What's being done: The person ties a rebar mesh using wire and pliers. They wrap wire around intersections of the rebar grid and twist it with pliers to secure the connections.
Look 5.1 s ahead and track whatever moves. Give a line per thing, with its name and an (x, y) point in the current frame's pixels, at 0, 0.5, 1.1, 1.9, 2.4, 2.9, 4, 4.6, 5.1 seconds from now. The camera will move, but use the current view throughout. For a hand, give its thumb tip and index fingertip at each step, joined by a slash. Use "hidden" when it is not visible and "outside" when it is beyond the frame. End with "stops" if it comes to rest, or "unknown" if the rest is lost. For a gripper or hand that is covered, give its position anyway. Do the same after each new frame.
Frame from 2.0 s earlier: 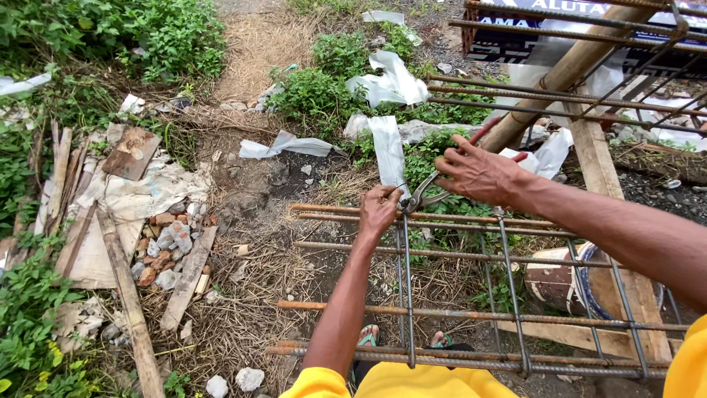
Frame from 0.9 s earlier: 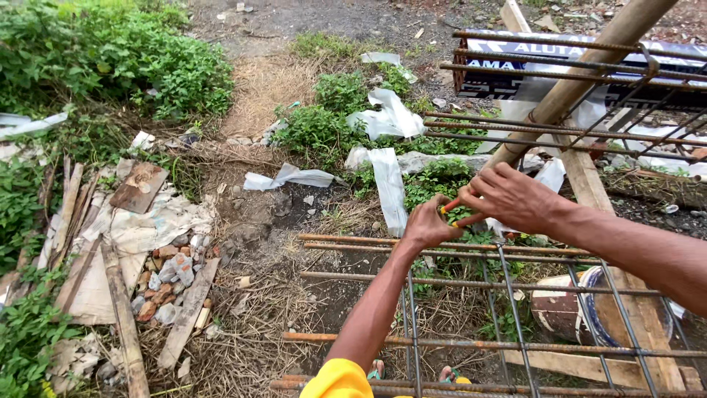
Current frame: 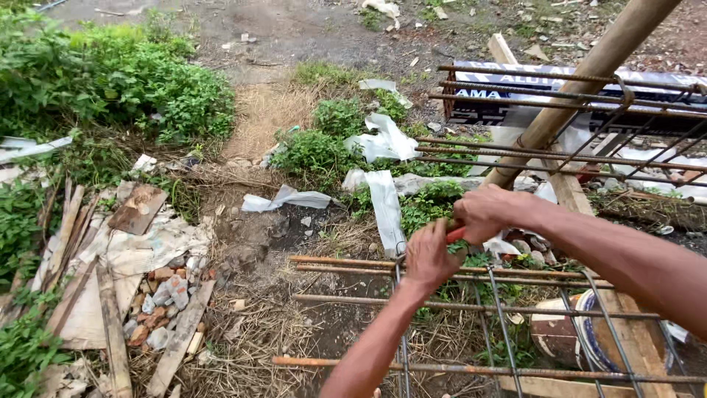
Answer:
red-handled pliers: (451, 234) (450, 231) (454, 232) (461, 239) (457, 245) (460, 241) (494, 252) outside outside
left hand: (460, 251)/(449, 233) (465, 254)/(450, 253) (469, 239)/(458, 242) (471, 254)/(469, 238) (467, 247)/(454, 235) (460, 243)/(449, 229) (431, 262)/(437, 248) (474, 364)/(465, 356) outside/(480, 361)
right hand: (471, 238)/(471, 231) (479, 220)/(455, 213) (492, 235)/(454, 211) (482, 232)/(469, 218) (484, 243)/(454, 213) (474, 236)/(444, 211) (515, 272)/(527, 277) outside outside

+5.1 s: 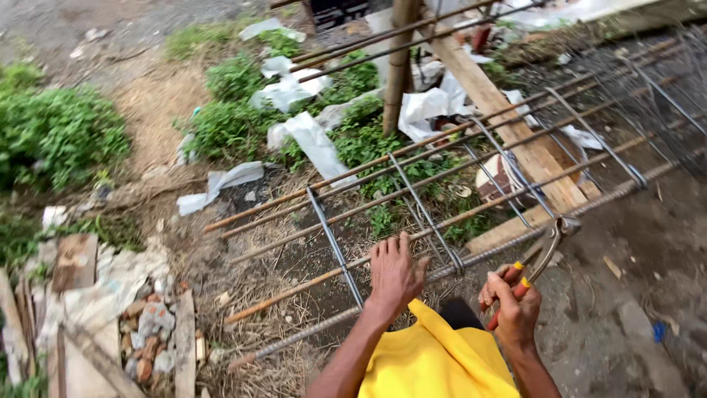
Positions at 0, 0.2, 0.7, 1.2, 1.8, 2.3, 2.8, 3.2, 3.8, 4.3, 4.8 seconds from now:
red-handled pliers: (530, 271) (517, 253) (451, 236) (536, 243) (591, 216) outside outside outside outside outside outside
bundle of thin tie wire: (657, 113) (657, 113) (657, 113) (657, 113) (657, 113) (657, 113) (657, 113) (657, 113) (657, 113) (631, 156) (613, 156)
left hand: (429, 258)/(406, 234) (430, 257)/(404, 233) (417, 238)/(405, 231) (407, 236)/(396, 235) (407, 241)/(400, 236) (397, 244)/(388, 240) (366, 269)/(355, 263) (382, 235)/(377, 233) (666, 128)/(640, 122) (638, 112)/(602, 125) (640, 106)/(627, 114)
right hand: (491, 274)/(497, 297) (490, 263)/(497, 279) (448, 262)/(445, 238) (527, 258)/(529, 248) (574, 219)/(585, 228) outside outside/(700, 156) outside/(692, 139) outside outside (696, 129)/(706, 126)

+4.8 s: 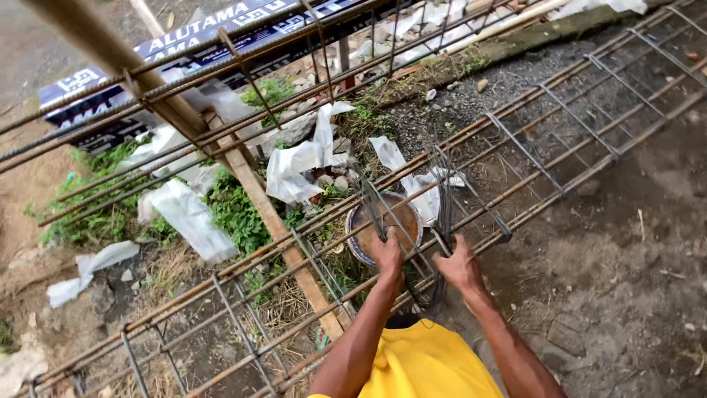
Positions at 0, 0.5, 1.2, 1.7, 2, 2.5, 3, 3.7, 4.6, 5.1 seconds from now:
red-handled pliers: (451, 254) (535, 203) (554, 215) (552, 229) (510, 239) (506, 270) (543, 275) (627, 230) (576, 185) (597, 163)
bundle of thin tie wire: (414, 243) (420, 245) (437, 240) (457, 229) (470, 229) (475, 247) (498, 231) (574, 236) (537, 151) (551, 129)
left hand: (389, 230)/(386, 233) (386, 228)/(396, 236) (393, 224)/(406, 230) (414, 216)/(426, 222) (434, 213)/(443, 220) (455, 219)/(457, 214) (483, 216)/(486, 228) (526, 215)/(526, 224) (522, 202)/(508, 186) (486, 236)/(475, 224)
right hand: (434, 252)/(449, 243) (517, 201)/(511, 190) (534, 212)/(531, 210) (534, 226)/(528, 222) (507, 246)/(501, 239) (489, 269)/(482, 271) (515, 264)/(518, 277) (587, 217)/(578, 229) (577, 160)/(575, 166) (590, 145)/(591, 149)

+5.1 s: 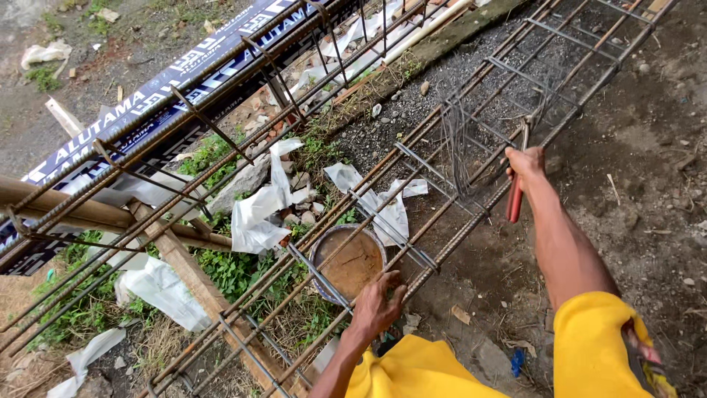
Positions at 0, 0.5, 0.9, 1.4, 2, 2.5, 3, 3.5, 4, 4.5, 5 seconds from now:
red-handled pliers: (518, 171) (512, 169) (473, 229) (459, 252) (479, 374) (465, 371) (446, 367) (498, 359) (370, 298) (392, 290) (337, 263)
single strand of tie wire: hidden hidden hidden hidden hidden (424, 316) (388, 305) (359, 296) (335, 289) (293, 259) (298, 239)
left hand: (405, 287)/(398, 271) (390, 300)/(384, 288) (398, 285)/(396, 280) (406, 250)/(413, 248) (324, 238)/(330, 241) (365, 288)/(381, 297) (113, 293)/(132, 294) (53, 342)/(79, 353) (328, 270)/(337, 281) (283, 254)/(289, 255) (294, 234)/(298, 236)
right hand: (507, 154)/(509, 158) (495, 162)/(509, 173) (451, 221)/(453, 224) (442, 249)/(443, 251) (467, 384)/(474, 381) unknown

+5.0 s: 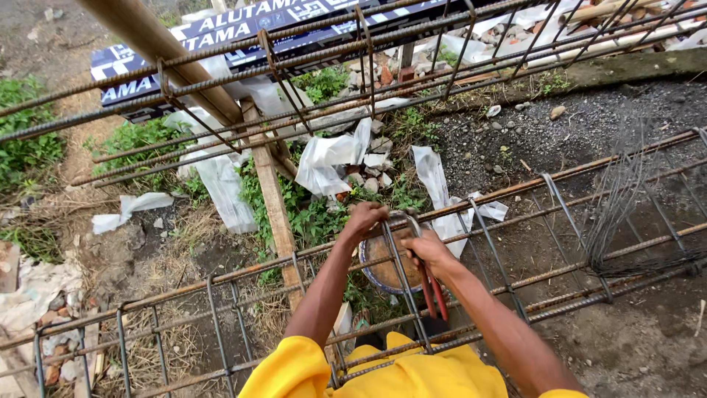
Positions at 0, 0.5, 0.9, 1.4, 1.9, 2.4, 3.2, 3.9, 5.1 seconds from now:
red-handled pliers: (424, 265) (416, 254) (417, 244) (422, 236) (412, 224) (411, 224) (409, 222) (409, 223) (410, 228)
left hand: (386, 211)/(386, 213) (381, 202)/(386, 207) (379, 211)/(384, 213) (370, 233)/(375, 229) (375, 230)/(373, 229) (375, 230)/(376, 229) (378, 240)/(378, 230) (383, 239)/(375, 232) (372, 237)/(367, 210)
right hand: (403, 242)/(404, 244) (398, 238)/(402, 248) (399, 236)/(398, 239) (390, 228)/(400, 233) (391, 229)/(402, 231) (392, 226)/(403, 230) (394, 226)/(403, 230) (392, 225)/(400, 232) (392, 228)/(397, 233)

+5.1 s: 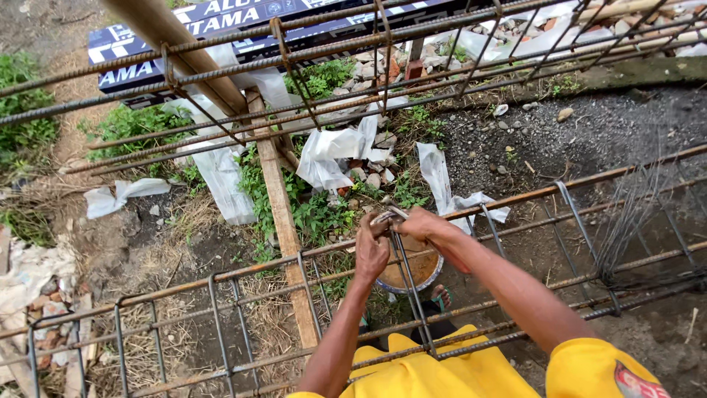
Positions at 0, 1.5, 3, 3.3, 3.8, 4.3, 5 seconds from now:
red-handled pliers: (420, 230) (425, 203) (461, 228) (523, 127) (443, 181) (421, 182) (432, 206)
left hand: (382, 240)/(378, 211) (396, 227)/(392, 223) (389, 201)/(392, 201) (380, 203)/(384, 202) (375, 204)/(378, 201) (371, 205)/(372, 200) (427, 225)/(412, 197)
right hand: (401, 229)/(406, 234) (413, 210)/(419, 211) (477, 239)/(462, 235) (526, 156)/(517, 146) (459, 190)/(452, 189) (428, 189)/(423, 187) (441, 221)/(432, 202)

